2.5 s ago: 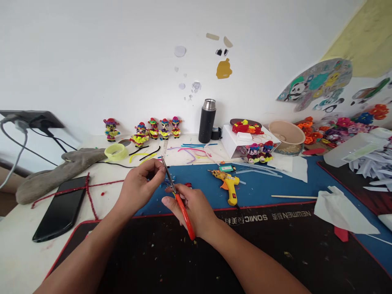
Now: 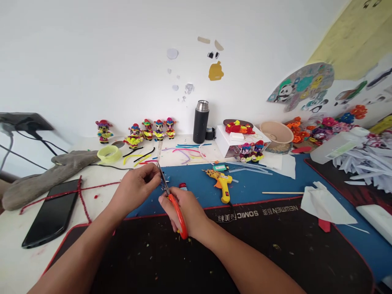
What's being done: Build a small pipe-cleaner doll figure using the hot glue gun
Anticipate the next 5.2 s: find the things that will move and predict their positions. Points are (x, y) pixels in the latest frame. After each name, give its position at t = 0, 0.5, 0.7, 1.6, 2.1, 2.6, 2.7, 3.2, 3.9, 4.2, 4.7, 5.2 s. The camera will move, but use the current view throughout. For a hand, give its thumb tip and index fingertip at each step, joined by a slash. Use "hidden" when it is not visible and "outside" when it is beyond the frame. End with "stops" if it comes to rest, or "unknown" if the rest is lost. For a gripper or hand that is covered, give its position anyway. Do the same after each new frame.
scissors with orange and yellow handles: (170, 197) (169, 202) (168, 202) (170, 204) (171, 203) (188, 205) (192, 205) (187, 211) (191, 195) (193, 187) (189, 189) (190, 189)
short black pipe-cleaner piece: (159, 168) (163, 179) (163, 181) (166, 184) (164, 182) (168, 179) (170, 181) (172, 182) (176, 184) stops
left hand: (160, 176)/(156, 182) (163, 181)/(158, 186) (163, 182)/(158, 187) (163, 183)/(160, 187) (164, 179)/(160, 185) (168, 181)/(167, 183) (169, 183)/(169, 185) (170, 186)/(170, 189) (177, 182)/(173, 187) (176, 185)/(173, 188) stops
right hand: (154, 200)/(160, 205) (160, 205)/(156, 207) (159, 208)/(156, 207) (160, 206)/(158, 207) (161, 204)/(160, 209) (177, 201)/(174, 206) (181, 199)/(177, 204) (176, 207)/(172, 212) (180, 190)/(180, 193) (179, 183)/(180, 187) (176, 188)/(178, 190) (178, 186)/(179, 189)

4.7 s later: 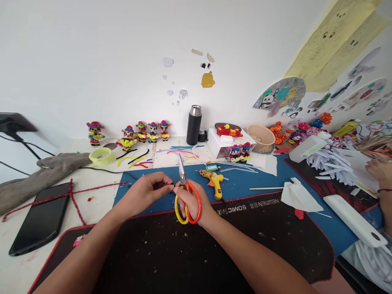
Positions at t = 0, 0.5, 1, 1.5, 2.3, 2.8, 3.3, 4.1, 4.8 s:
scissors with orange and yellow handles: (185, 187) (185, 187) (187, 186) (186, 188) (187, 189) (191, 184) (185, 178) (186, 181) (186, 181)
left hand: (173, 185)/(171, 189) (173, 186)/(171, 188) (174, 189)/(172, 193) (175, 189)/(173, 192) (176, 190)/(172, 194) (175, 186)/(172, 189) (171, 182)/(172, 181) (174, 186)/(174, 181) (176, 185)/(175, 186)
right hand: (173, 186)/(175, 188) (175, 185)/(176, 188) (176, 185)/(176, 187) (176, 188)/(176, 190) (176, 188)/(177, 191) (180, 182)/(180, 184) (176, 176)/(176, 179) (176, 182)/(177, 185) (176, 183)/(177, 187)

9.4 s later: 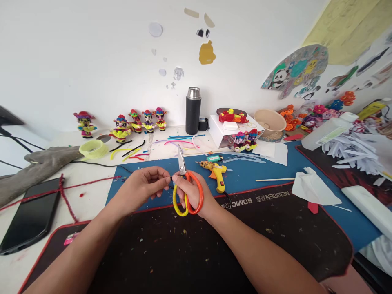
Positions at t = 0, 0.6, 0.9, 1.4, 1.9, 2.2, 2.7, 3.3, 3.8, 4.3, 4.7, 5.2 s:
scissors with orange and yellow handles: (183, 176) (184, 176) (184, 175) (183, 177) (183, 177) (182, 178) (190, 173) (198, 167) (192, 172) (173, 194) (171, 199) (170, 198)
short black pipe-cleaner piece: (171, 178) (172, 178) (172, 178) (171, 181) (171, 181) (170, 181) (170, 180) (168, 179) (164, 173) (150, 161) (153, 166) (158, 172)
left hand: (175, 180)/(169, 182) (175, 176)/(170, 182) (173, 177)/(169, 185) (175, 183)/(170, 188) (174, 183)/(167, 189) (173, 184)/(166, 189) (171, 184)/(165, 187) (169, 181)/(163, 185) (165, 174)/(160, 179) (152, 162)/(146, 169) (155, 168)/(149, 173) (155, 177)/(150, 182)
right hand: (172, 175)/(173, 179) (172, 177)/(175, 181) (173, 177)/(175, 181) (171, 178)/(174, 183) (171, 179)/(174, 183) (171, 179)/(173, 183) (178, 172)/(180, 176) (189, 164)/(187, 167) (183, 167)/(177, 175) (169, 192)/(158, 197) (159, 198)/(158, 204) (155, 200)/(159, 206)

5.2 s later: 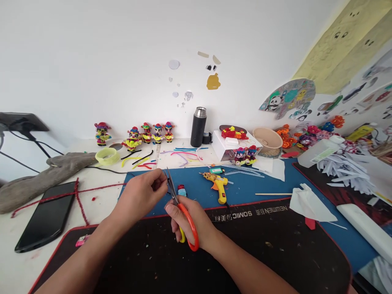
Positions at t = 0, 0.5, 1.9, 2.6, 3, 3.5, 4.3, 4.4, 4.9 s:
scissors with orange and yellow handles: (178, 205) (178, 208) (175, 223) (183, 208) (207, 191) (205, 193) (204, 196) (205, 196) (213, 194)
short black pipe-cleaner piece: (168, 180) (166, 182) hidden (158, 184) hidden hidden hidden hidden hidden
left hand: (166, 184)/(161, 189) (163, 184)/(160, 188) (162, 192)/(159, 198) (156, 185)/(158, 186) (157, 181)/(157, 184) (185, 195)/(186, 188) (185, 193)/(187, 194) (186, 192)/(187, 195) (174, 159)/(176, 161)
right hand: (165, 205)/(167, 212) (161, 209)/(167, 216) (164, 218)/(168, 229) (174, 205)/(172, 217) (195, 186)/(200, 198) (192, 193)/(202, 202) (192, 196)/(196, 200) (193, 196)/(197, 200) (205, 188)/(201, 196)

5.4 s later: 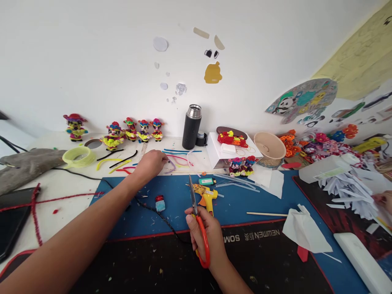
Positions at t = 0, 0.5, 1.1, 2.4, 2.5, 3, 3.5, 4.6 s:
scissors with orange and yellow handles: (197, 217) (197, 217) (198, 217) (199, 217) (199, 217) (189, 214) (159, 225) (184, 213)
left hand: (165, 160)/(168, 162) (169, 160)/(169, 165) (146, 190)/(148, 193) (135, 216)/(138, 220) (135, 216)/(138, 219) (132, 207)/(132, 208) (122, 199)/(123, 201) (124, 199)/(124, 203)
right hand: (187, 212)/(184, 215) (187, 213)/(184, 215) (188, 212)/(185, 214) (188, 212)/(187, 213) (188, 212)/(187, 213) (175, 212)/(181, 216) (157, 219)/(148, 223) (168, 215)/(175, 208)

